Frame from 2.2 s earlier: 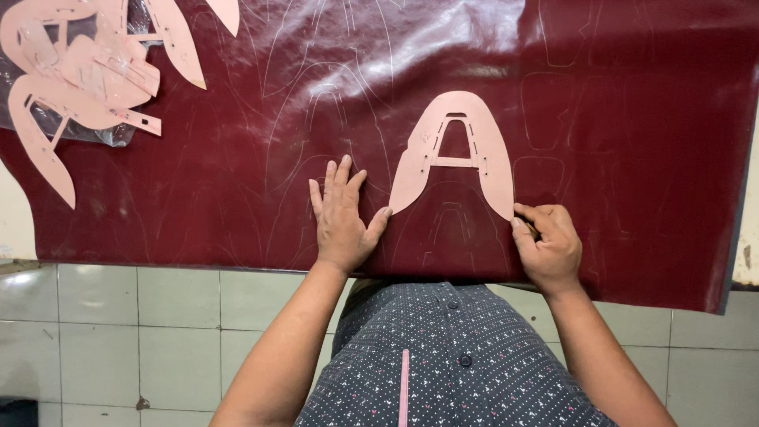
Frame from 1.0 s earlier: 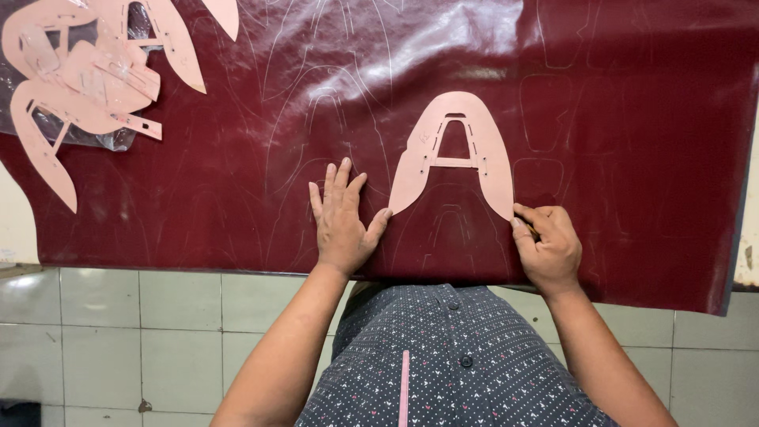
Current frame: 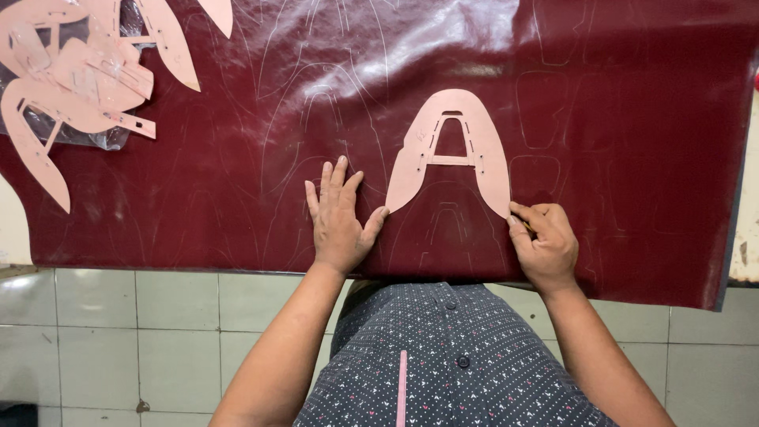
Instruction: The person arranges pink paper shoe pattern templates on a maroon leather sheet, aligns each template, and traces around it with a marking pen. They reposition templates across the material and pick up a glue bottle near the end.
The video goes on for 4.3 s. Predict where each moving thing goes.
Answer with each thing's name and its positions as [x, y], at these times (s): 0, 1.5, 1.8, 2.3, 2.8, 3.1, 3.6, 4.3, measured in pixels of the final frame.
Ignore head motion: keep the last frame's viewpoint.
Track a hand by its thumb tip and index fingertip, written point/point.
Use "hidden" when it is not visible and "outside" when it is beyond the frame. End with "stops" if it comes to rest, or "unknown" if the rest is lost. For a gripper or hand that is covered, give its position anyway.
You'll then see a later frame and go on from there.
pink A-shaped paper shoe template: [449, 160] [449, 160] [450, 160] [449, 163] [447, 166] [447, 166] [436, 163] [424, 161]
thin yellow marking pen: [527, 227] [527, 225] [527, 225] [510, 127] [496, 128] stops
small teal cloth: hidden hidden hidden outside outside [584, 31] [671, 181] outside
right hand: [510, 220]/[512, 206] [511, 220]/[513, 207] [513, 221]/[515, 206] [493, 132]/[503, 110] outside [577, 35]/[586, 26] [672, 183]/[673, 176] outside

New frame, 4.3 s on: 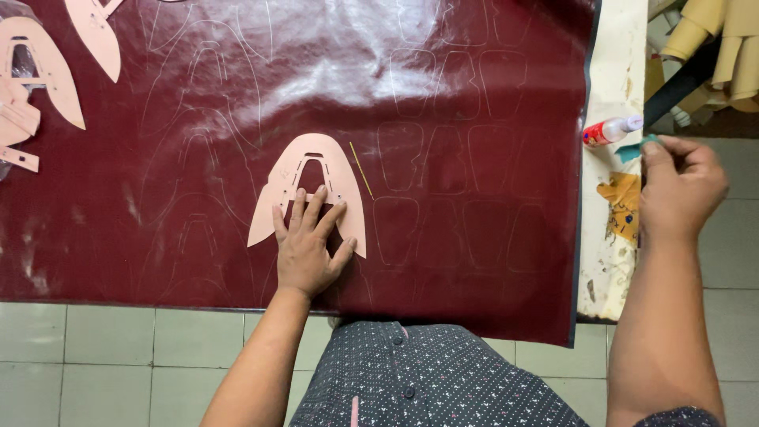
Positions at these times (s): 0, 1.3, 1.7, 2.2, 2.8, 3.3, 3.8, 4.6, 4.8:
small teal cloth: [634, 149] [615, 175] [586, 186] [554, 144] [392, 201] [382, 196] [380, 230] [390, 262] [376, 225]
small plastic bottle with red label: [610, 130] [612, 144] [591, 154] [502, 147] [423, 192] stops
right hand: [649, 141]/[663, 134] [655, 139]/[637, 140] [622, 150]/[598, 152] [532, 139]/[552, 137] [404, 202]/[403, 193] [393, 204]/[392, 200] [388, 225]/[387, 221] [399, 262]/[395, 255] [390, 241]/[388, 236]

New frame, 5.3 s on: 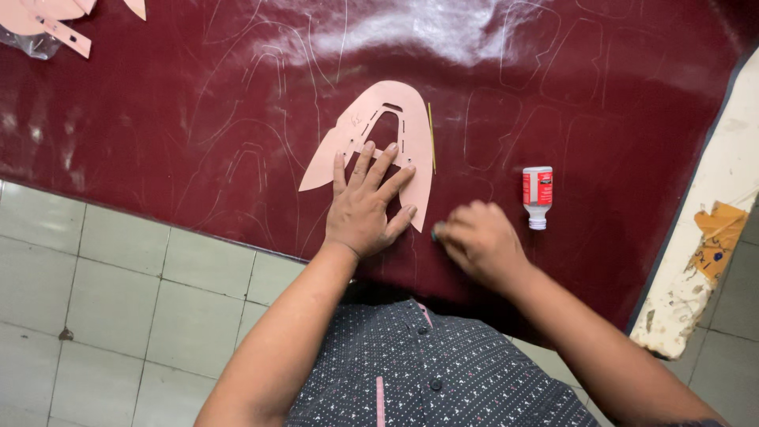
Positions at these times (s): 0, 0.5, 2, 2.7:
pink A-shaped paper shoe template: [377, 153] [376, 154] [396, 159] [372, 179]
small teal cloth: [436, 234] [447, 241] [574, 158] [574, 158]
left hand: [413, 209]/[411, 168] [412, 211]/[410, 170] [337, 175]/[337, 146] [320, 208]/[328, 185]
right hand: [444, 238]/[440, 231] [449, 249]/[448, 243] [553, 195]/[555, 198] [440, 129]/[459, 119]

